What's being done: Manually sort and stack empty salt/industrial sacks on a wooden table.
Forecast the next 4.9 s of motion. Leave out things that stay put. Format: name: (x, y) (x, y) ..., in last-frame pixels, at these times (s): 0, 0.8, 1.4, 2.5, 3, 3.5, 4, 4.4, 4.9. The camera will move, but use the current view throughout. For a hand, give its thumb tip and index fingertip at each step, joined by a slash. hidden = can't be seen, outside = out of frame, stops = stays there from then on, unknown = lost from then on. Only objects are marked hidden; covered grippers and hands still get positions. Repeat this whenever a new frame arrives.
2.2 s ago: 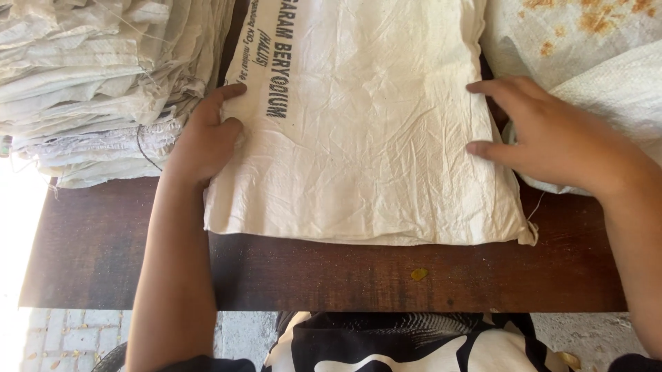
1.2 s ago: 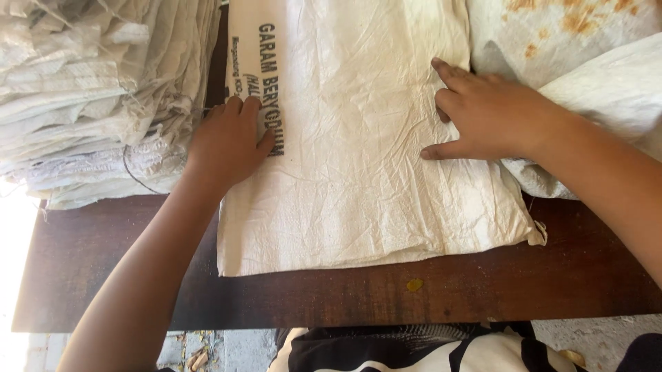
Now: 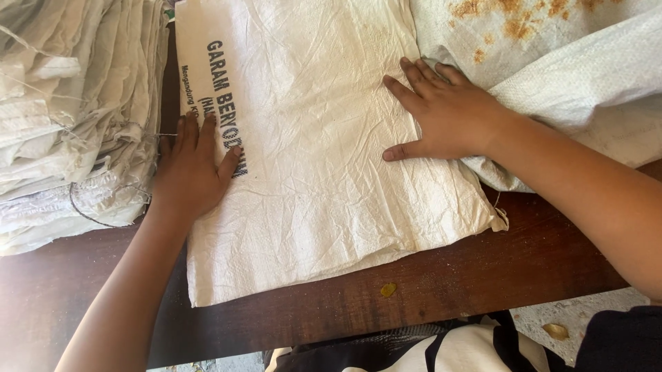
plain white woven sack: hidden hidden hidden hidden (553, 103) (514, 96) (395, 91) (299, 94) (242, 127)
large rust-stained woven bag: (553, 72) (553, 72) (628, 38) outside (655, 7) outside (468, 74) stops
left hand: (236, 150)/(207, 115) (286, 203)/(290, 171) (542, 179)/(566, 153) (504, 70)/outside (494, 101)/(499, 5) (513, 152)/(548, 24) (318, 9)/outside (222, 87)/(228, 67) (225, 128)/(234, 101)
right hand: (385, 161)/(388, 76) (486, 233)/(470, 206) (542, 172)/(532, 135) (484, 79)/(487, 22) (550, 138)/(552, 81) (606, 137)/(566, 71) (442, 133)/(436, 43) (308, 148)/(326, 51) (281, 219)/(252, 139)

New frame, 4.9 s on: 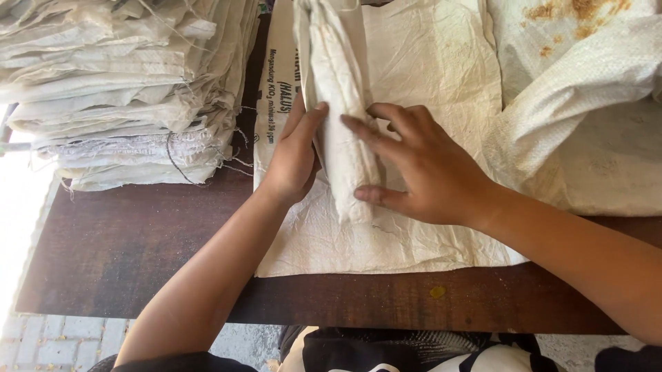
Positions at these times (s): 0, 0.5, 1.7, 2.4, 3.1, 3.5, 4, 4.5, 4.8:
plain white woven sack: (339, 109) (353, 106) (389, 138) (408, 139) (424, 127) (413, 127) (445, 90) (443, 91) (436, 100)
left hand: (322, 106)/(328, 85) (311, 108)/(348, 109) (306, 149)/(311, 117) (302, 139)/(298, 118) (288, 133)/(293, 110) (289, 129)/(294, 109) (287, 102)/(275, 80) (334, 140)/(288, 80) (338, 139)/(302, 89)
right hand: (357, 200)/(349, 121) (349, 197)/(336, 155) (463, 177)/(477, 135) (501, 167)/(531, 125) (552, 123)/(530, 105) (534, 117)/(536, 105) unknown

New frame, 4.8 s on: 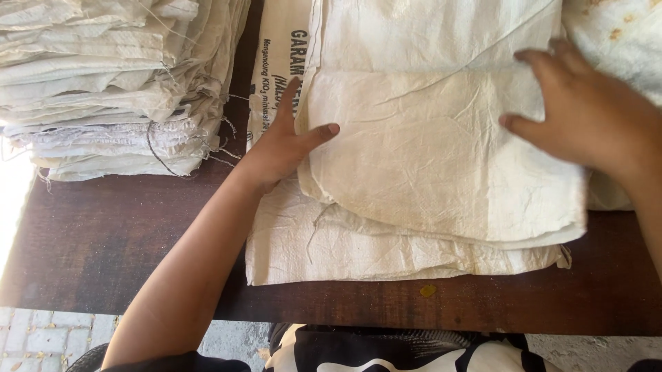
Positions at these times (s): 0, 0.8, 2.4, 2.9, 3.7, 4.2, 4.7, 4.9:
white salt sack printed GARAM BERYODIUM with gear logo: (362, 253) (362, 253) (362, 253) (391, 205) (419, 68) (399, 67) (388, 57) (391, 57)
plain white woven sack: (440, 88) (406, 124) (401, 140) (401, 112) hidden hidden hidden hidden
left hand: (336, 130)/(296, 76) (292, 196)/(289, 161) (252, 233)/(287, 207) (237, 198)/(244, 187) (275, 19)/(268, 33) (280, 45)/(266, 9) (388, 130)/(380, 72) (360, 128)/(372, 94)
right hand: (502, 121)/(530, 51) (498, 148)/(522, 87) (536, 212)/(501, 166) unknown

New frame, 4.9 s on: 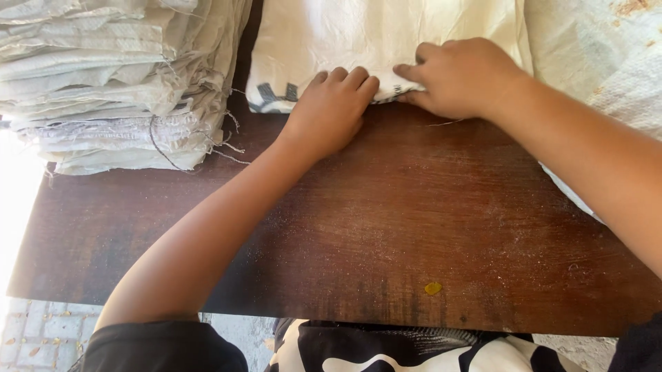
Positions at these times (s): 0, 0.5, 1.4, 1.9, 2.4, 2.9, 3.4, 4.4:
white salt sack printed GARAM BERYODIUM with gear logo: (388, 41) (396, 80) (383, 109) (395, 108) (396, 95) (399, 120) (384, 125) (302, 10)
left hand: (359, 116)/(371, 81) (315, 126)/(320, 103) (321, 130)/(301, 78) (351, 113)/(323, 59) (335, 86)/(335, 66) (324, 112)/(279, 56) (334, 171)/(307, 107) (334, 139)/(317, 69)
right hand: (406, 102)/(400, 70) (451, 78)/(468, 21) (464, 109)/(504, 49) (416, 137)/(452, 61) (427, 143)/(486, 45) (488, 94)/(526, 43) (434, 151)/(472, 58) (367, 46)/outside

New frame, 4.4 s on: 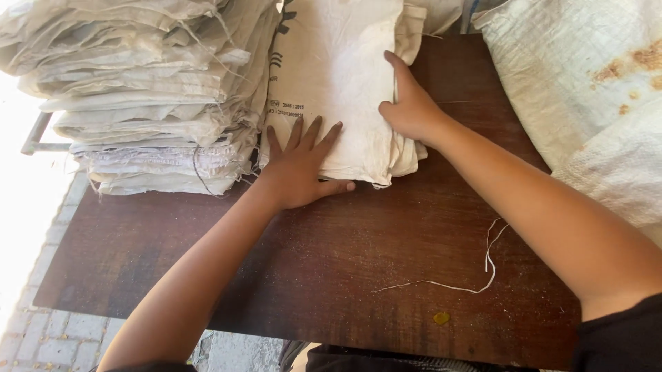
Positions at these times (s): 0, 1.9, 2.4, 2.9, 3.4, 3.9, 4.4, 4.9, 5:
white salt sack printed GARAM BERYODIUM with gear logo: (336, 83) hidden (94, 13) (55, 54) (117, 62) (130, 90) (151, 74) (194, 38) (194, 38)

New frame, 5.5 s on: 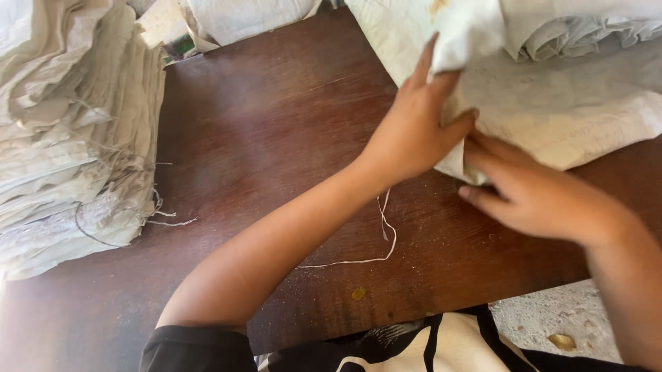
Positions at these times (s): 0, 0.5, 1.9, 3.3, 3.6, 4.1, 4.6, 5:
large rust-stained woven bag: (528, 67) (508, 76) (433, 86) stops
rolled white sack with GARAM print and round stamp: hidden (499, 25) (443, 38) (286, 129) (287, 129) (280, 117) (280, 124) (285, 138)
left hand: (479, 124)/(471, 77) (457, 98)/(447, 24) (453, 113)/(420, 7) (288, 161)/(226, 108) (287, 167)/(227, 116) (264, 170)/(223, 119) (238, 173)/(192, 125) (224, 169)/(210, 119)
right hand: (455, 199)/(469, 183) (496, 71)/outside (585, 80)/outside (302, 196)/(318, 98) (311, 195)/(318, 101) (339, 159)/(312, 115) (347, 146)/(326, 105) (350, 170)/(349, 111)

